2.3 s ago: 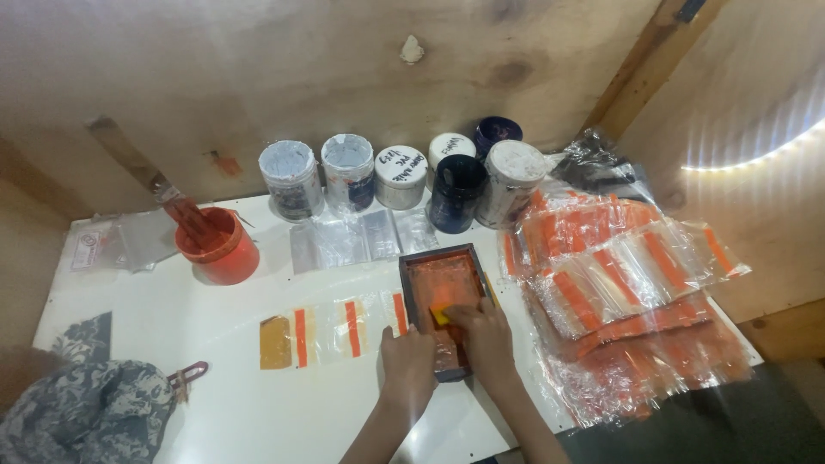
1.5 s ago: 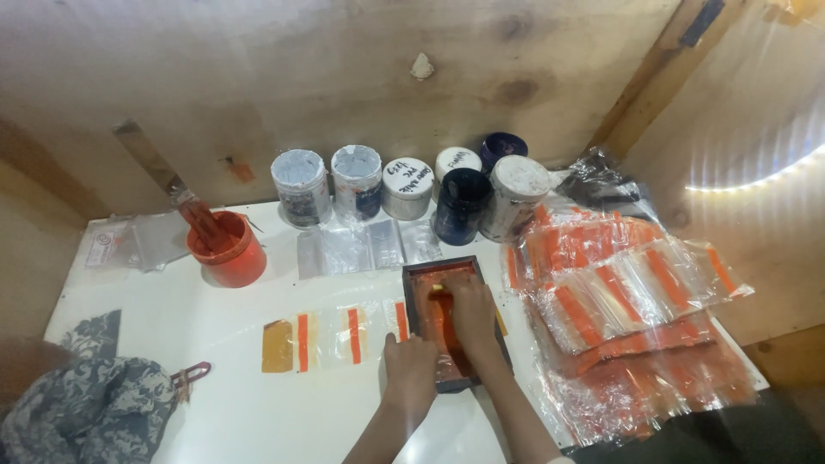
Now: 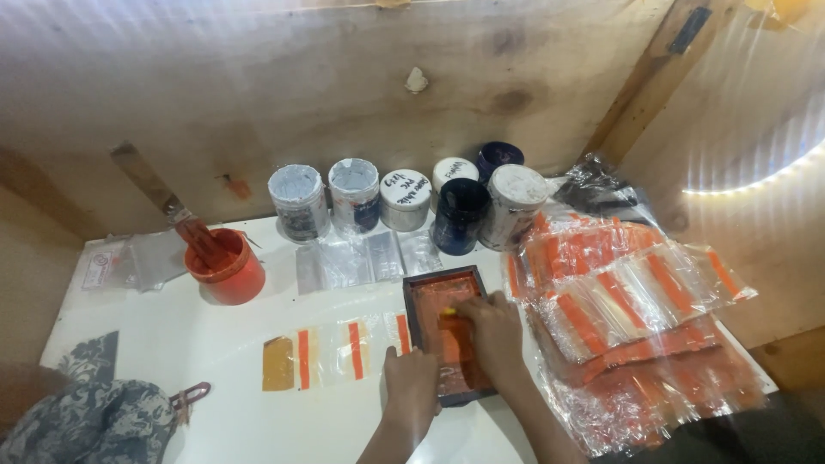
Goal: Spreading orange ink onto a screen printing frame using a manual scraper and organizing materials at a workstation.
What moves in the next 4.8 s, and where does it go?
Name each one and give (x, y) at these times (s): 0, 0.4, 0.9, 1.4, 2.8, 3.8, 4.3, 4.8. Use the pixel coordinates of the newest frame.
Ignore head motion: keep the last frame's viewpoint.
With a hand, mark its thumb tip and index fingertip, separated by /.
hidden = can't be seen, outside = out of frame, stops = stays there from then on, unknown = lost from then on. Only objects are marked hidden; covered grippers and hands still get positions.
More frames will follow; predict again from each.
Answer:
small yellow scraper: (449, 312) (451, 319) (450, 336) (440, 324) (443, 294) (465, 381) (468, 386) (471, 386)
left hand: (437, 404)/(428, 389) (438, 408)/(428, 387) (437, 409)/(428, 381) (432, 402)/(427, 383) (425, 382)/(432, 388) (429, 402)/(422, 388) (407, 376)/(400, 346) (382, 384)/(393, 379)
right hand: (455, 313)/(449, 305) (470, 332)/(457, 316) (463, 342)/(453, 330) (455, 330)/(440, 323) (451, 298)/(443, 293) (498, 389)/(464, 373) (469, 407)/(469, 373) (443, 407)/(445, 390)

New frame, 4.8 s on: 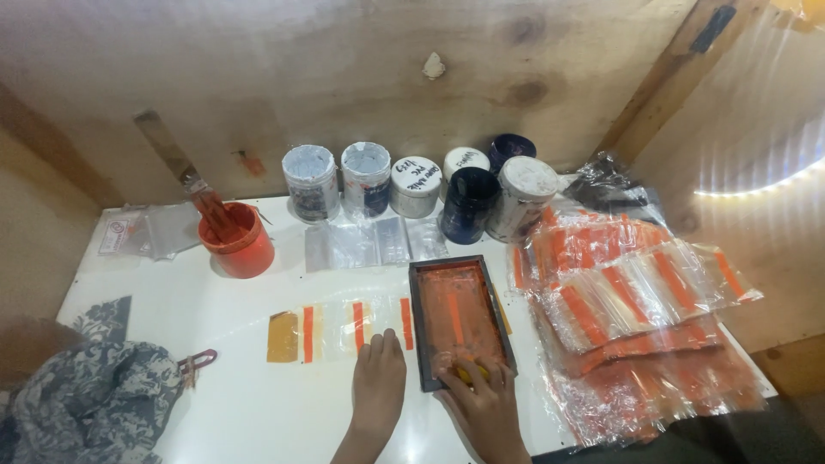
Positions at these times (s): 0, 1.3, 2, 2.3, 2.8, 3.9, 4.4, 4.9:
wooden screen printing frame: (460, 321) (465, 315) (483, 295) (461, 299) (264, 369) (215, 364) stops
small yellow scraper: (468, 372) (480, 368) (539, 349) (484, 356) (292, 407) (239, 406) stops
floral patterned cloth: (95, 402) (95, 402) (95, 402) (95, 402) (62, 448) (26, 462) (260, 436) (464, 413)
left hand: (381, 367)/(392, 362) (387, 368)/(392, 366) (380, 369)/(390, 354) (391, 381)/(379, 344) (163, 426)/(139, 414) outside unknown
right hand: (440, 391)/(443, 375) (460, 381)/(462, 370) (504, 358)/(505, 345) (455, 384)/(459, 363) (256, 455)/(264, 432) (224, 455)/(217, 424) unknown

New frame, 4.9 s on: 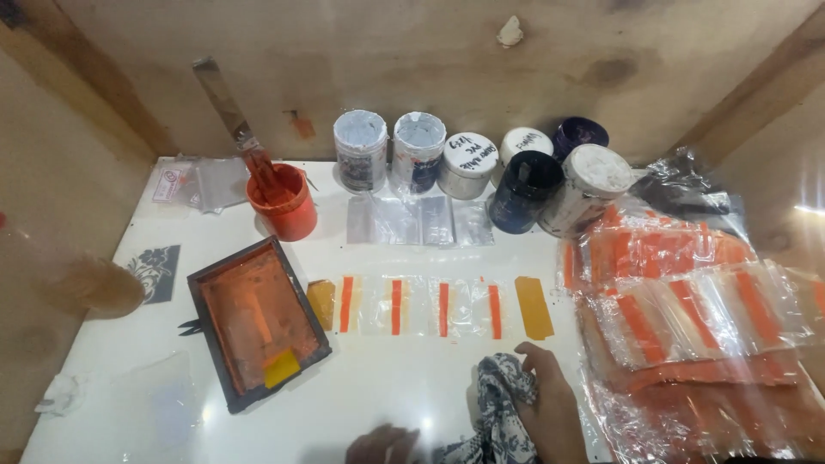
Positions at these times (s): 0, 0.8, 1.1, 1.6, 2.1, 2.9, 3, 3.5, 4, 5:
floral patterned cloth: (500, 410) (466, 400) (428, 385) (472, 410) (521, 422) (552, 434) (554, 432) (535, 412) (526, 410) (520, 403)
left hand: (420, 451)/(416, 431) (315, 383)/(332, 355) (320, 380)/(332, 353) (323, 382)/(345, 353) (379, 374)/(400, 336) (462, 346)/(481, 313) (460, 344)/(474, 311) (463, 332)/(472, 306) stops
right hand: (509, 387)/(515, 351) (369, 395)/(378, 349) (342, 389)/(343, 353) (391, 385)/(400, 337) (449, 377)/(462, 336) (491, 380)/(498, 343) (498, 375)/(505, 340) (476, 347)/(492, 312) (490, 361)/(497, 327) (474, 345)/(487, 313)

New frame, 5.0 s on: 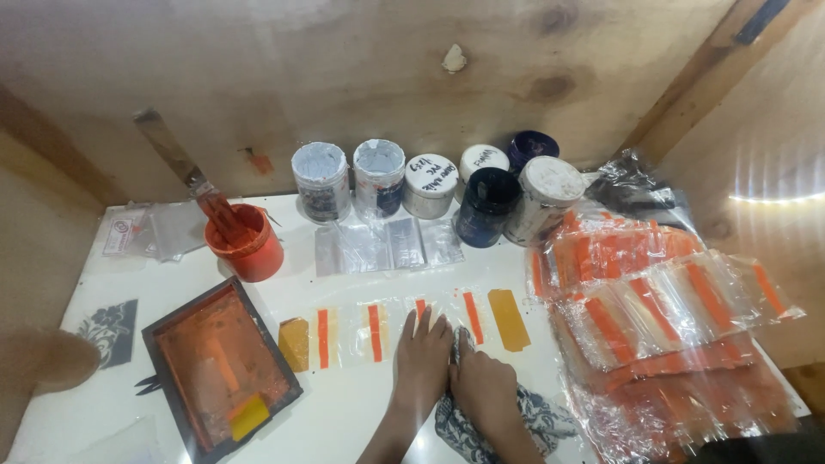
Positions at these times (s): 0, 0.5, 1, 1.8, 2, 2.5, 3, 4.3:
floral patterned cloth: (503, 418) (498, 417) (504, 425) (523, 442) (526, 440) (516, 435) (497, 418) (478, 373)
left hand: (447, 354)/(449, 326) (449, 351)/(450, 326) (447, 366)/(448, 325) (437, 346)/(447, 321) (436, 344)/(446, 323) (435, 346)/(445, 323) (438, 349)/(448, 339) (449, 351)/(450, 349)
right hand: (454, 363)/(463, 328) (459, 355)/(468, 323) (460, 375)/(465, 339) (480, 389)/(491, 351) (474, 388)/(473, 349) (467, 385)/(463, 349) (501, 359)/(489, 321) (470, 306)/(471, 308)

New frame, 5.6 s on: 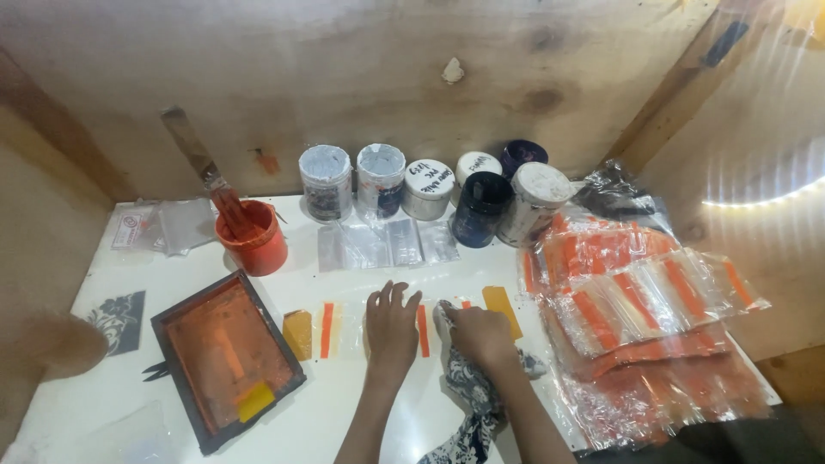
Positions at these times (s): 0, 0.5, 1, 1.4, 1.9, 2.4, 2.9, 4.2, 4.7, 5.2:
floral patterned cloth: (474, 383) (478, 380) (484, 383) (490, 389) (497, 403) (476, 378) (478, 380) (507, 427) (458, 412) (461, 416)
left hand: (395, 318)/(417, 297) (404, 318)/(430, 304) (424, 313)/(424, 312) (416, 311)/(414, 308) (425, 297)/(409, 307) (429, 296)/(412, 299) (429, 297)/(415, 295) (394, 286)/(411, 283) (393, 325)/(409, 299) (385, 317)/(410, 287)
right hand: (456, 330)/(444, 313) (450, 336)/(434, 316) (444, 348)/(447, 345) (459, 360)/(443, 339) (468, 370)/(442, 335) (451, 331)/(451, 327) (452, 337)/(456, 336) (430, 411)/(436, 368) (398, 366)/(409, 330) (404, 373)/(413, 336)

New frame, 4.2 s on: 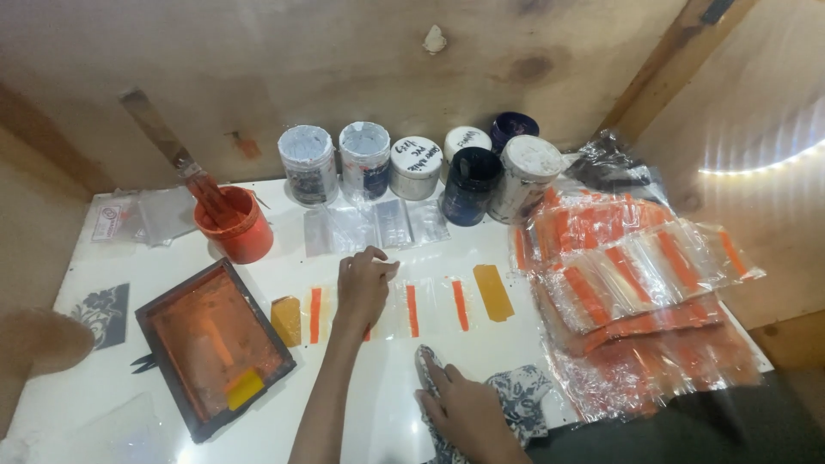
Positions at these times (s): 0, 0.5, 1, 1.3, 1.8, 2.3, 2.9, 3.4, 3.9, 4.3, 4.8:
floral patterned cloth: (496, 406) (449, 393) (452, 396) (455, 399) (429, 371) (429, 369) (440, 378) (444, 399) (433, 396) (434, 390) (441, 382)
left hand: (381, 270)/(399, 266) (382, 309)/(398, 282) (374, 301)/(398, 270) (374, 271)/(387, 252) (385, 285)/(363, 270) (381, 290)/(368, 268) (381, 290)/(365, 275) (384, 290)/(365, 279) (345, 352)/(371, 320) (382, 384)/(382, 342) (389, 388)/(386, 346)
right hand: (420, 393)/(426, 350) (388, 349)/(399, 314) (394, 356)/(403, 319) (410, 352)/(401, 318) (381, 319)/(377, 305) (382, 323)/(388, 320) (391, 341)/(386, 341) (405, 368)/(381, 352) (402, 341)/(388, 312) (394, 344)/(373, 328) (396, 340)/(372, 315)

